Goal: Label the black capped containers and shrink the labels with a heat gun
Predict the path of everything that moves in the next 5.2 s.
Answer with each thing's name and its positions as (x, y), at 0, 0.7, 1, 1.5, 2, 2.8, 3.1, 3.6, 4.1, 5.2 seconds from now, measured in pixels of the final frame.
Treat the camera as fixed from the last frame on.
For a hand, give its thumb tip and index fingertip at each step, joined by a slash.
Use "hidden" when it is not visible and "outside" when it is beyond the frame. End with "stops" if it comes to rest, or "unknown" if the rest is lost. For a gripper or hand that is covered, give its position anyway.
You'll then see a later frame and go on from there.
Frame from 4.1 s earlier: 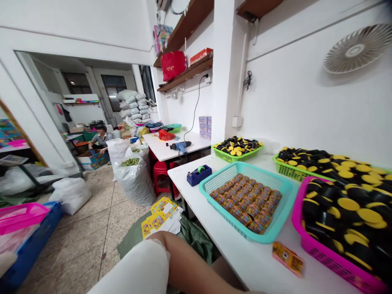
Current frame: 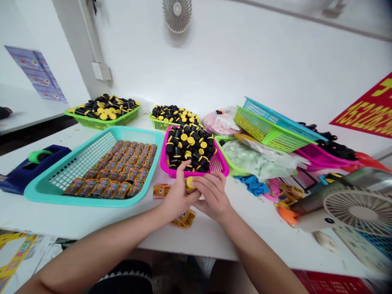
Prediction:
black container with yellow cap: (190, 185) (193, 186) (197, 184) (116, 160) hidden hidden hidden hidden hidden hidden
black container with yellow cap: hidden hidden hidden hidden hidden (210, 164) (209, 164) (212, 170) (207, 174) (191, 180)
orange printed label sleeve: hidden hidden (195, 187) (116, 161) hidden hidden hidden hidden hidden hidden
orange printed label sleeve: hidden hidden hidden hidden hidden (178, 208) (185, 209) (195, 175) (197, 179) (190, 183)
left hand: (199, 190)/(190, 161) (199, 195)/(197, 164) (199, 189)/(200, 182) (125, 163)/(126, 162) (137, 164)/(141, 154) (173, 223)/(184, 219) (182, 208)/(190, 204) (192, 179)/(195, 172) (193, 181)/(197, 171) (198, 187)/(188, 166)
right hand: (190, 194)/(191, 185) (191, 194)/(193, 188) (197, 189)/(204, 180) (206, 167)/(204, 165) (198, 173)/(196, 174) (208, 171)/(205, 168) (208, 170)/(207, 160) (215, 171)/(221, 174) (207, 175)/(216, 178) (192, 190)/(192, 175)

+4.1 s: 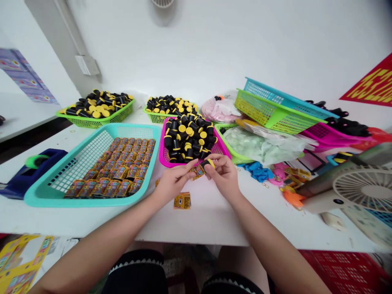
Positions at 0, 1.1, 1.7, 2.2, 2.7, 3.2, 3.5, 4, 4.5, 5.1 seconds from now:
black container with yellow cap: (207, 165) (191, 173) (184, 180) (189, 184) (102, 156) hidden hidden hidden hidden hidden
black container with yellow cap: hidden hidden hidden hidden hidden (212, 146) (214, 153) (212, 154) (212, 154) (209, 162)
orange printed label sleeve: (197, 171) (190, 177) (189, 182) (187, 187) (102, 157) hidden hidden hidden hidden hidden
orange printed label sleeve: (182, 200) (182, 200) (182, 200) (182, 200) (182, 200) (182, 200) (186, 205) (194, 223) (199, 171) (199, 168)
left hand: (194, 174)/(197, 163) (199, 180)/(187, 158) (198, 191)/(192, 160) (202, 193)/(196, 170) (115, 162)/(108, 159) (116, 171)/(117, 166) (181, 214)/(186, 196) (183, 243)/(198, 233) (200, 169)/(200, 170) (193, 169)/(200, 161)
right hand: (208, 166)/(218, 169) (193, 183)/(191, 168) (186, 192)/(185, 183) (189, 196)/(188, 186) (196, 151)/(195, 142) (208, 149)/(212, 139) (212, 156)/(214, 150) (210, 158)/(209, 152) (213, 160)/(217, 148) (208, 167)/(206, 156)

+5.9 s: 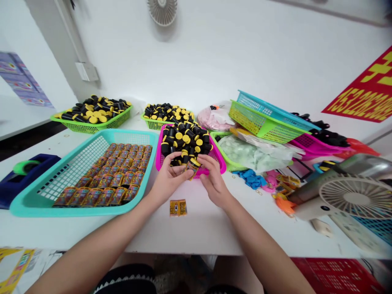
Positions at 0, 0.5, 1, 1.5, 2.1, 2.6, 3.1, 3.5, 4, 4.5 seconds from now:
black container with yellow cap: (193, 167) (186, 178) (185, 182) (185, 183) (186, 187) (106, 173) (94, 172) hidden hidden hidden
black container with yellow cap: hidden hidden hidden hidden hidden hidden (200, 153) (217, 157) (213, 159) (215, 159)
orange printed label sleeve: (191, 171) (186, 182) hidden hidden (184, 189) (107, 174) hidden hidden hidden hidden
orange printed label sleeve: (178, 207) (178, 207) (178, 207) (178, 207) (178, 207) (178, 207) (178, 207) (180, 207) (172, 235) (181, 211)
left hand: (193, 171)/(182, 155) (200, 187)/(189, 160) (195, 188)/(187, 159) (194, 190)/(186, 157) (196, 192)/(185, 173) (120, 178)/(117, 173) (98, 179)/(100, 176) (170, 221)/(177, 204) (169, 256)/(181, 240) unknown
right hand: (200, 177)/(198, 160) (186, 191)/(188, 175) (184, 195)/(185, 181) (187, 194)/(184, 185) (187, 193)/(186, 186) (195, 163)/(198, 150) (199, 162)/(198, 152) (212, 160)/(216, 151) (210, 163)/(211, 154) (211, 163)/(213, 153)

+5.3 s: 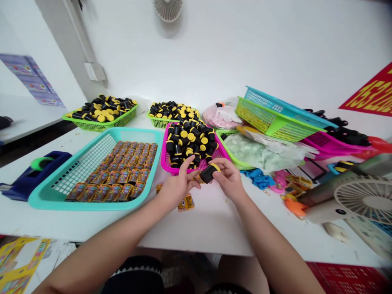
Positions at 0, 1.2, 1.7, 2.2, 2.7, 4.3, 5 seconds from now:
black container with yellow cap: (209, 173) (198, 170) (192, 182) (192, 184) (193, 184) hidden hidden
orange printed label sleeve: (197, 178) (192, 173) (191, 185) (190, 187) (191, 187) hidden hidden
left hand: (194, 181)/(191, 157) (199, 178)/(180, 149) (201, 187)/(192, 164) (203, 189)/(193, 163) (202, 192)/(196, 169) (190, 241)/(197, 229) (183, 219)/(197, 213)
right hand: (214, 172)/(211, 164) (203, 175)/(203, 167) (191, 193)/(192, 175) (191, 194)/(193, 181) (193, 194)/(192, 182) (199, 154)/(202, 161) (213, 163)/(215, 153)

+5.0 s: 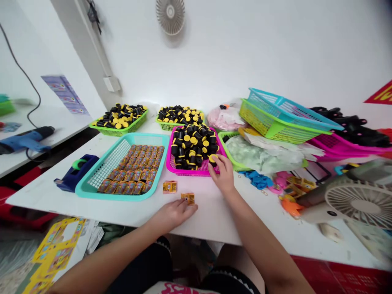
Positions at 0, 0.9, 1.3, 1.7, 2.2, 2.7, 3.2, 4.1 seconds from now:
black container with yellow cap: (213, 159) (211, 165) (215, 170) (207, 172) (198, 176) (195, 174) (190, 181) (189, 182)
orange printed label sleeve: (187, 198) (202, 176) (202, 181) (198, 178) (195, 178) (194, 177) (190, 184) hidden
left hand: (183, 211)/(195, 207) (202, 179)/(203, 168) (198, 182)/(196, 164) (194, 179)/(194, 162) (200, 183)/(191, 159) (199, 181)/(184, 158) (198, 187)/(190, 163) (199, 189)/(190, 162)
right hand: (211, 165)/(212, 157) (211, 169)/(216, 163) (219, 169)/(221, 170) (208, 173)/(213, 173) (204, 177)/(205, 178) (195, 188)/(196, 173) (190, 191)/(188, 178) (190, 191)/(188, 180)

